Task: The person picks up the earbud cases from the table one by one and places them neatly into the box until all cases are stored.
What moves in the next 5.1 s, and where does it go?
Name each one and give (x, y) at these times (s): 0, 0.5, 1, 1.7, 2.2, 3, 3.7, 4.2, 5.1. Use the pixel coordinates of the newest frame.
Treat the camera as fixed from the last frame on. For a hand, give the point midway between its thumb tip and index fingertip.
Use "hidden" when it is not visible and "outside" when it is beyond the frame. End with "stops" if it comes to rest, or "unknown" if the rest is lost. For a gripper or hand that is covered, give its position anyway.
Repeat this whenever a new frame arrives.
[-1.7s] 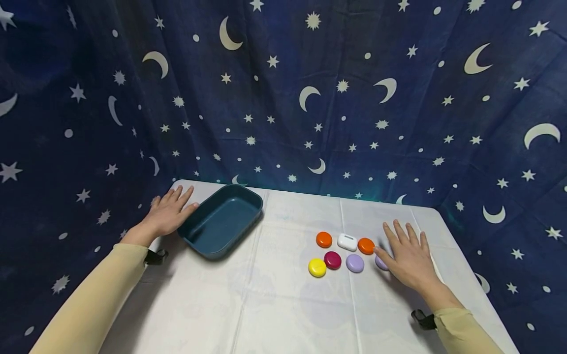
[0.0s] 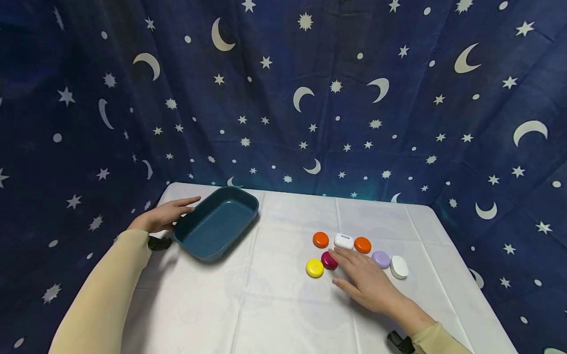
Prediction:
dark teal rectangular box: (216, 223) (218, 225) (227, 230) (244, 240) (255, 246) (266, 250) stops
left hand: (197, 205) (200, 208) (204, 216) (218, 229) (230, 235) (239, 238) stops
right hand: (333, 268) (346, 262) (367, 253) (386, 251) (397, 260) (401, 266) (408, 264) stops

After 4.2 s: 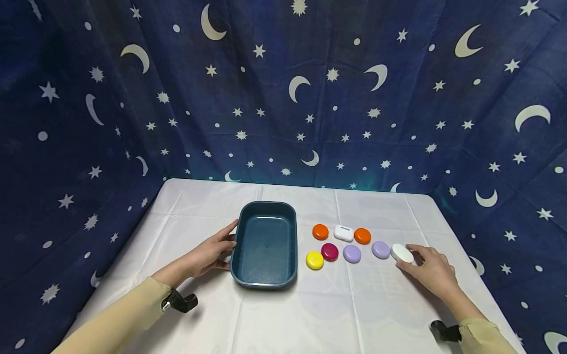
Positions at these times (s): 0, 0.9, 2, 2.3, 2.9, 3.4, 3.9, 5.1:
white oval earbud case: (402, 254) (401, 254) (401, 252) (402, 244) (367, 226) (317, 222) (280, 229) (254, 243)
right hand: (406, 256) (407, 258) (406, 256) (406, 247) (370, 230) (320, 225) (283, 233) (258, 248)

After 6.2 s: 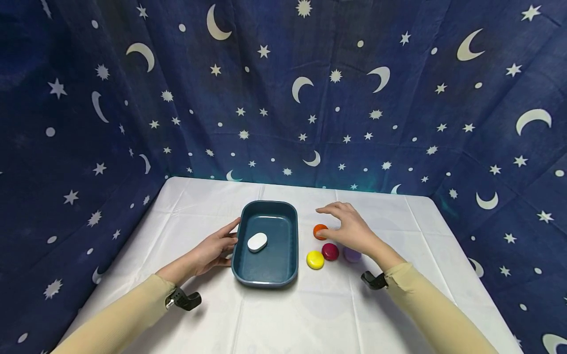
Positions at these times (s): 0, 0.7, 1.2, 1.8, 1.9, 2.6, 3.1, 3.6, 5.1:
lavender round earbud case: (381, 251) (381, 251) (381, 251) (381, 251) (381, 251) (381, 250) (381, 250) (377, 237) (276, 249)
right hand: (319, 224) (366, 236) (383, 247) (382, 252) (382, 252) (384, 253) (384, 252) (379, 238) (276, 242)

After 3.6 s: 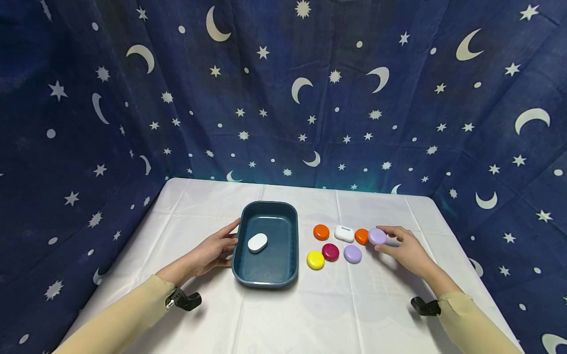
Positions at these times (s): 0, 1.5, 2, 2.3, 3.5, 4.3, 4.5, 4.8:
lavender round earbud case: (377, 237) (276, 249) stops
orange round earbud case: (362, 237) (362, 237) (362, 237) (362, 237) (363, 236) (362, 224) (352, 218) (325, 212)
right hand: (379, 238) (276, 243) (306, 224) (334, 223) (362, 236) (360, 224) (351, 218) (324, 215)

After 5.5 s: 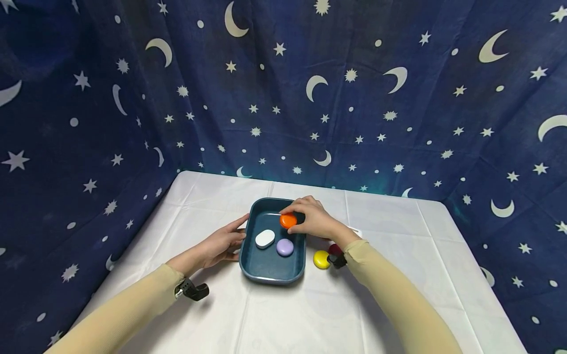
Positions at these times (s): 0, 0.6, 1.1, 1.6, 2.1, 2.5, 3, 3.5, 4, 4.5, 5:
white rectangular earbud case: (353, 233) (353, 233) (353, 233) (353, 233) (353, 233) (353, 233) (354, 233) (353, 226) (331, 217) (287, 236) (273, 252)
right hand: (286, 224) (282, 227) (307, 211) (341, 218) (352, 232) (350, 234) (352, 235) (353, 228) (329, 220) (286, 240) (271, 254)

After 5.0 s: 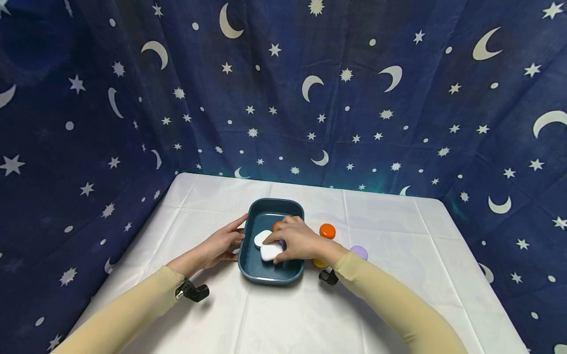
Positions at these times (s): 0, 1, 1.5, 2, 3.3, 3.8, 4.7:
lavender round earbud case: (360, 253) (360, 253) (360, 253) (360, 253) (359, 251) (325, 232) (287, 253)
right hand: (269, 255) (311, 222) (341, 231) (356, 249) (357, 253) (324, 236) (286, 258)

